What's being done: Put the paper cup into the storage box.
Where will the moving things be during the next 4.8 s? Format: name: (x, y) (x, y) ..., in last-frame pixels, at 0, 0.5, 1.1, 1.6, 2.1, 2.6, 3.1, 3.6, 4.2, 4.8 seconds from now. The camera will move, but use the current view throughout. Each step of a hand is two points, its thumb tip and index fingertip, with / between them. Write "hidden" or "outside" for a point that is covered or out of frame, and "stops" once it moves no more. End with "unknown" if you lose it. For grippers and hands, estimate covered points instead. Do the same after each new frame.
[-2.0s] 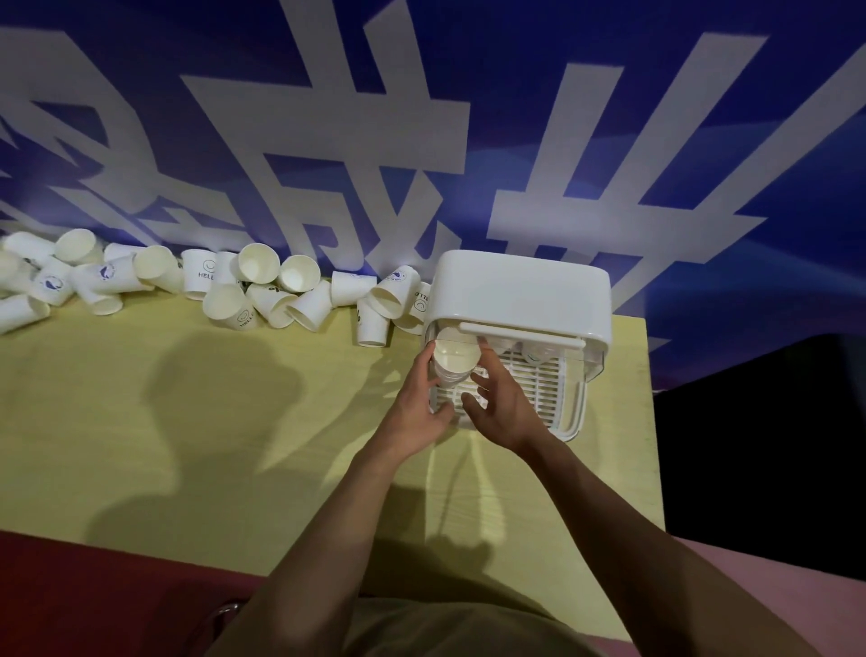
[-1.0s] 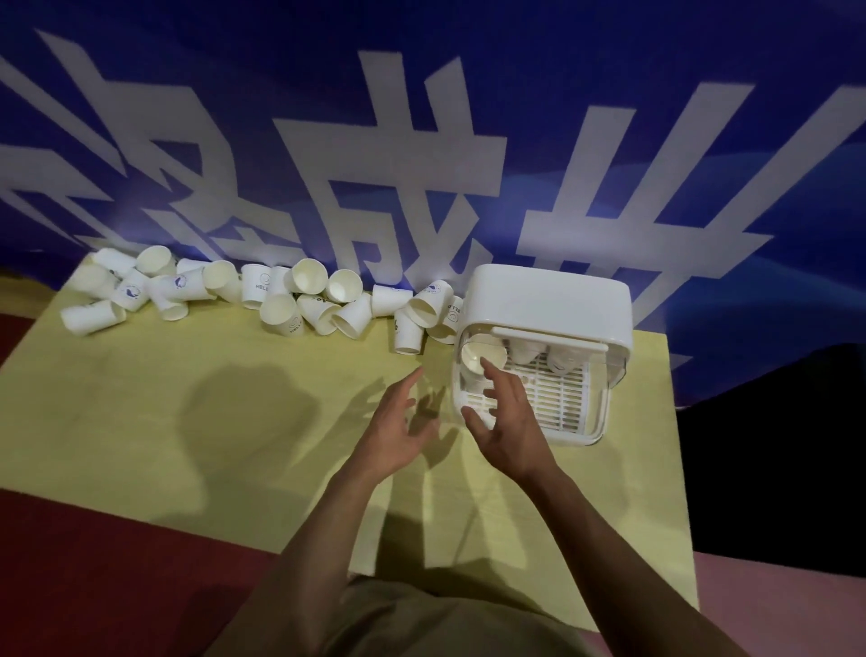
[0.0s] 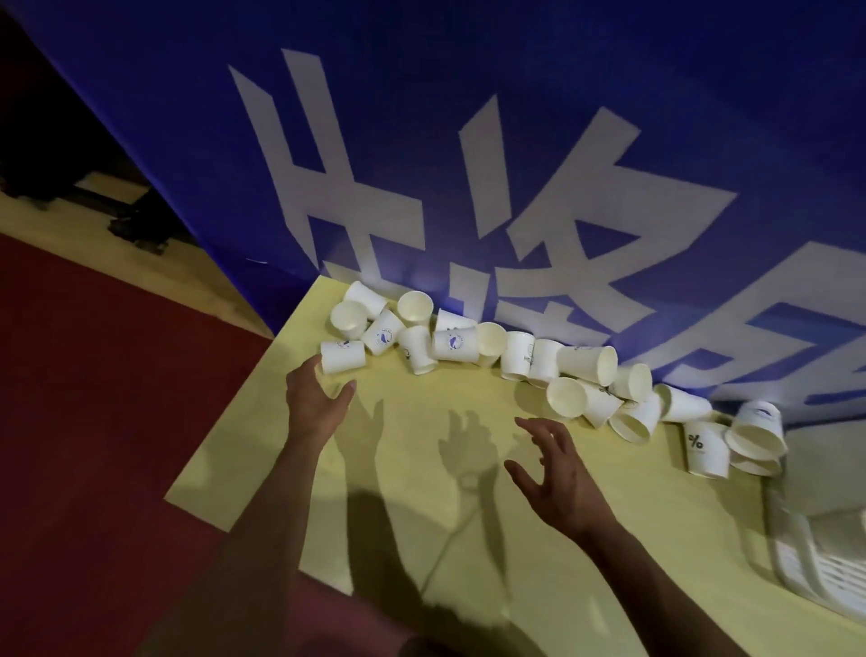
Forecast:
paper cup with blue whale logo: (342, 356) (342, 356) (360, 372) (384, 378) (518, 423) (734, 575) outside outside outside outside
paper cup with blue whale logo: (456, 344) (456, 344) (454, 344) (447, 355) (611, 461) (865, 645) outside outside outside outside
left hand: (355, 386)/(319, 361) (343, 367)/(320, 362) (354, 376)/(340, 394) (380, 380)/(360, 358) (528, 436)/(506, 383) (796, 614)/(756, 537) outside outside outside outside
right hand: (510, 467)/(520, 422) (478, 388)/(492, 357) (460, 355)/(483, 348) (457, 352)/(471, 357) (616, 470)/(635, 465) outside outside outside outside outside

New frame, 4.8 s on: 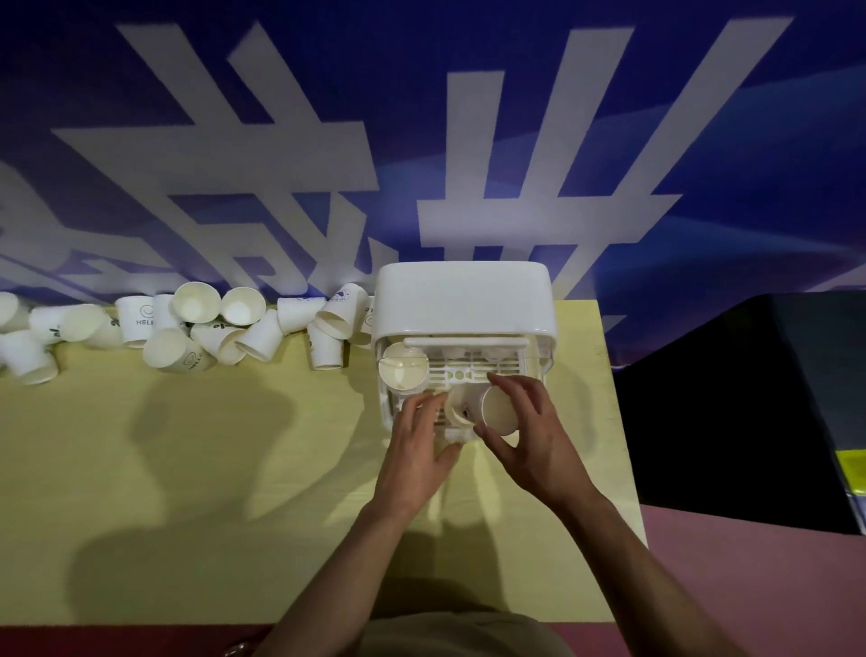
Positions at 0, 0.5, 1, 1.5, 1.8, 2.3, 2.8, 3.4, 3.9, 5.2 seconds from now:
paper cup with blue whale logo: (490, 408) (468, 405) (469, 402) (469, 399) (469, 399) (469, 399) (469, 399) hidden hidden hidden
paper cup with percent sign: (325, 345) (325, 345) (325, 345) (328, 340) (308, 354) (266, 390) (243, 409) (324, 419) (470, 403) (474, 405)
paper cup with blue whale logo: (342, 310) (342, 310) (342, 310) (342, 310) (332, 307) (344, 304) (332, 321) (430, 408) (564, 421) (522, 404)
left hand: (457, 444)/(446, 394) (397, 458)/(382, 411) (317, 386)/(291, 356) (335, 343)/(314, 319) (311, 366)/(290, 339) (260, 411)/(237, 362) (238, 434)/(214, 380) (322, 453)/(298, 388) (488, 433)/(462, 375) (506, 433)/(471, 377)
right hand: (480, 425)/(494, 375) (452, 430)/(459, 382) (404, 433)/(417, 388) (318, 379)/(326, 335) (315, 352)/(301, 299) (312, 333)/(317, 284) (298, 337)/(306, 291) (394, 428)/(418, 379) (568, 446)/(588, 399) (535, 420)/(539, 374)

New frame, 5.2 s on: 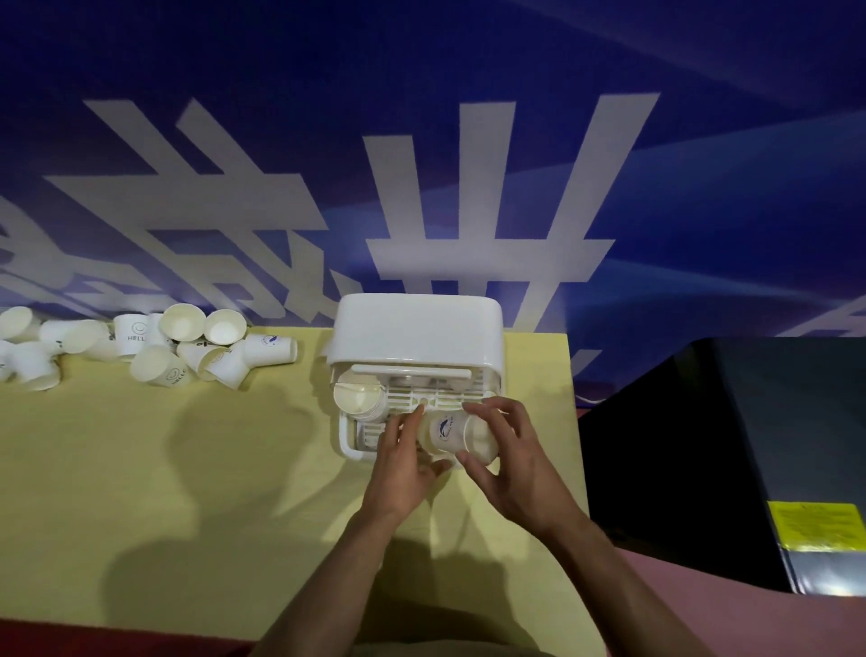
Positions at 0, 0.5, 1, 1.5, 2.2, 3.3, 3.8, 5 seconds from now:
paper cup with blue whale logo: (460, 435) (441, 430) (444, 432) (448, 434) (448, 434) (448, 434) (448, 434) hidden
paper cup with HELLO smiley: (331, 349) (331, 349) (331, 349) (331, 349) (295, 353) (281, 393) (321, 449) (522, 481)
paper cup with blue whale logo: (271, 351) (271, 351) (271, 351) (271, 351) (271, 351) (280, 354) (276, 397) (444, 427)
left hand: (451, 463)/(423, 406) (371, 495)/(351, 453) (292, 482)/(278, 442) (147, 460)/(136, 423) (225, 389)/(225, 361) (249, 376)/(252, 359) (242, 414)/(235, 403) (444, 456)/(442, 454)
right hand: (463, 452)/(470, 407) (426, 455)/(424, 409) (359, 475)/(368, 430) (281, 412)/(296, 381) (279, 377)/(298, 352) (254, 403)/(278, 360) (288, 466)/(316, 417) (506, 496)/(534, 448)

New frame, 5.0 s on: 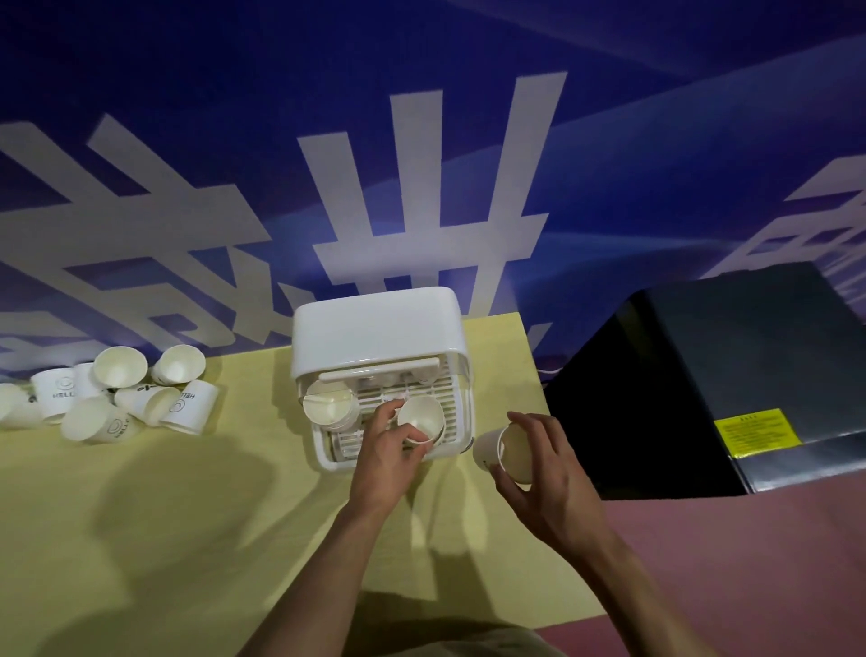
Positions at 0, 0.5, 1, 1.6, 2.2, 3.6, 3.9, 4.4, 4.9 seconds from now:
paper cup with HELLO smiley: (505, 451) (468, 420) (430, 420) (421, 419) (421, 424) (421, 424) (421, 424) (421, 424) hidden
paper cup with HELLO smiley: (191, 406) (191, 406) (191, 406) (191, 406) (191, 406) (125, 458) (174, 442) (360, 420) (419, 423)
white paper cup with small print: (179, 364) (179, 364) (179, 364) (179, 364) (179, 364) (178, 383) (223, 425) (431, 436) (505, 431)
left hand: (427, 446)/(424, 445) (438, 445)/(409, 400) (412, 459)/(385, 414) (348, 489)/(329, 447) (178, 448)/(146, 420) (98, 481)/(60, 440) (149, 472)/(110, 423) (357, 456)/(320, 394) (424, 449)/(411, 396)
right hand: (494, 467)/(511, 416) (458, 432)/(473, 382) (416, 443)/(427, 390) (401, 454)/(413, 401) (201, 456)/(213, 416) (164, 399)/(186, 366) (208, 446)/(219, 395) (425, 463)/(443, 413) (506, 455)/(519, 408)

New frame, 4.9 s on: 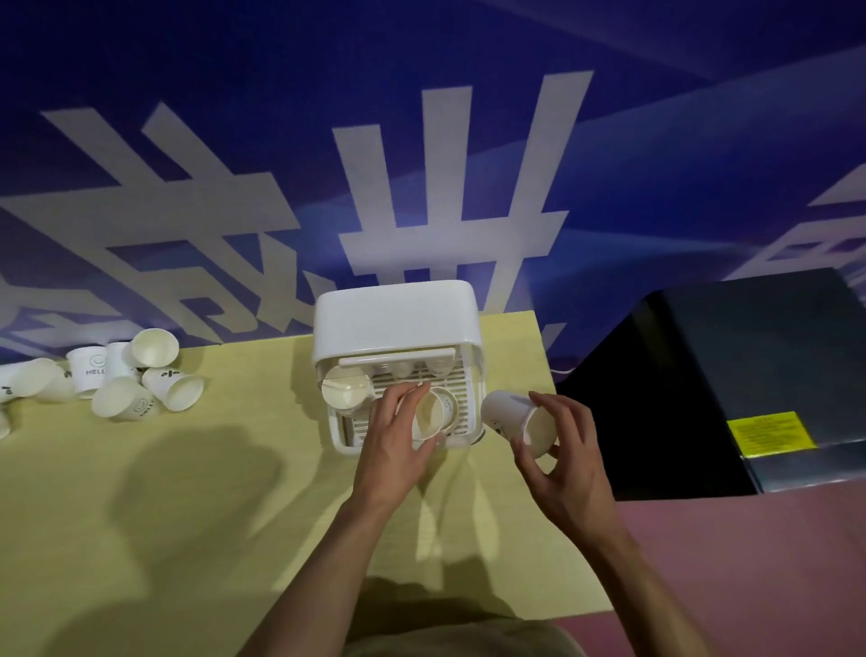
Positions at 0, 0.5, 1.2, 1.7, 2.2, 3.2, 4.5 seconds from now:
white paper cup with small print: (518, 420) (498, 408) (422, 409) (408, 414) (398, 417) stops
paper cup with percent sign: (173, 387) (173, 387) (173, 387) (173, 387) (173, 387) (173, 387) (216, 423)
left hand: (437, 435)/(428, 383) (454, 429)/(432, 384) (421, 439)/(396, 393) (407, 446)/(392, 399) (306, 487)/(294, 449) (15, 459)/(2, 423) (134, 414)/(111, 380)
right hand: (518, 443)/(533, 398) (497, 425)/(508, 381) (419, 425)/(426, 377) (399, 442)/(394, 389) (372, 439)/(375, 397) (148, 409)/(198, 367) (200, 443)/(233, 398)

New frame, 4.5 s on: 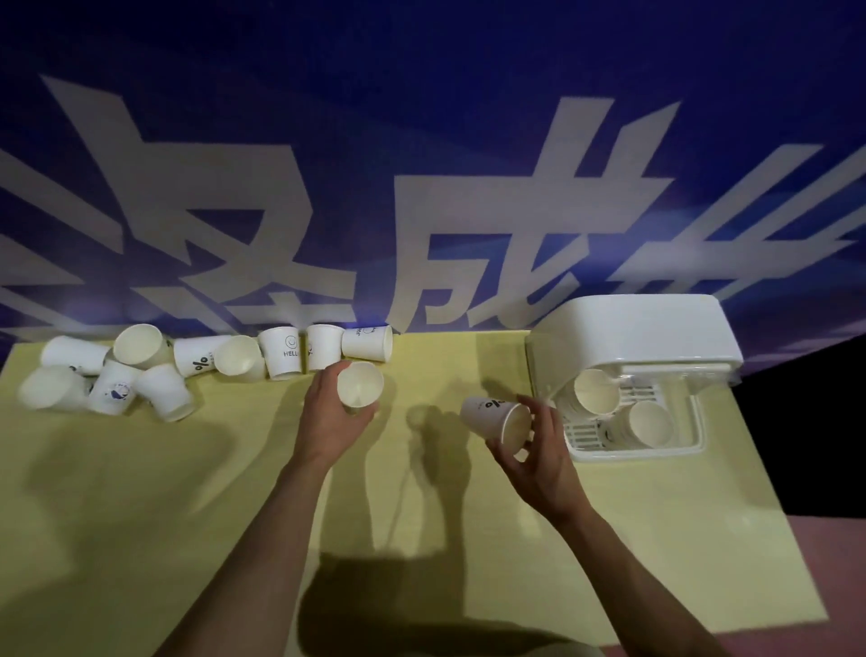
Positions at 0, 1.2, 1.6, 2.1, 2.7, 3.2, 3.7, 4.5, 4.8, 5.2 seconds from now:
paper cup with HELLO smiley: (360, 386) (667, 430) (651, 422) hidden hidden hidden hidden hidden hidden hidden
paper cup with percent sign: (497, 423) (805, 453) (776, 436) (719, 423) (647, 422) stops
paper cup with bear print: (368, 343) (368, 343) (368, 343) (368, 343) (368, 343) (368, 343) (368, 343) (377, 354) (415, 378) (462, 389)
white paper cup: (323, 345) (323, 345) (323, 345) (323, 345) (323, 345) (323, 345) (323, 345) (323, 345) (333, 344) (392, 384)
left hand: (378, 405)/(349, 366) (695, 457)/(677, 403) (676, 444)/(652, 396) (682, 459)/(660, 411) (649, 491)/(619, 447) (591, 492)/(559, 451) (394, 457)/(359, 421) (329, 366)/(310, 328) (341, 367)/(326, 333) (401, 393)/(394, 370)
right hand: (490, 443)/(518, 399) (818, 480)/(835, 433) (795, 456)/(799, 410) (736, 445)/(732, 393) (650, 445)/(639, 396) (647, 457)/(639, 416) (453, 404)/(456, 351) (377, 373)/(389, 345) (414, 398)/(429, 362) (465, 408)/(479, 370)

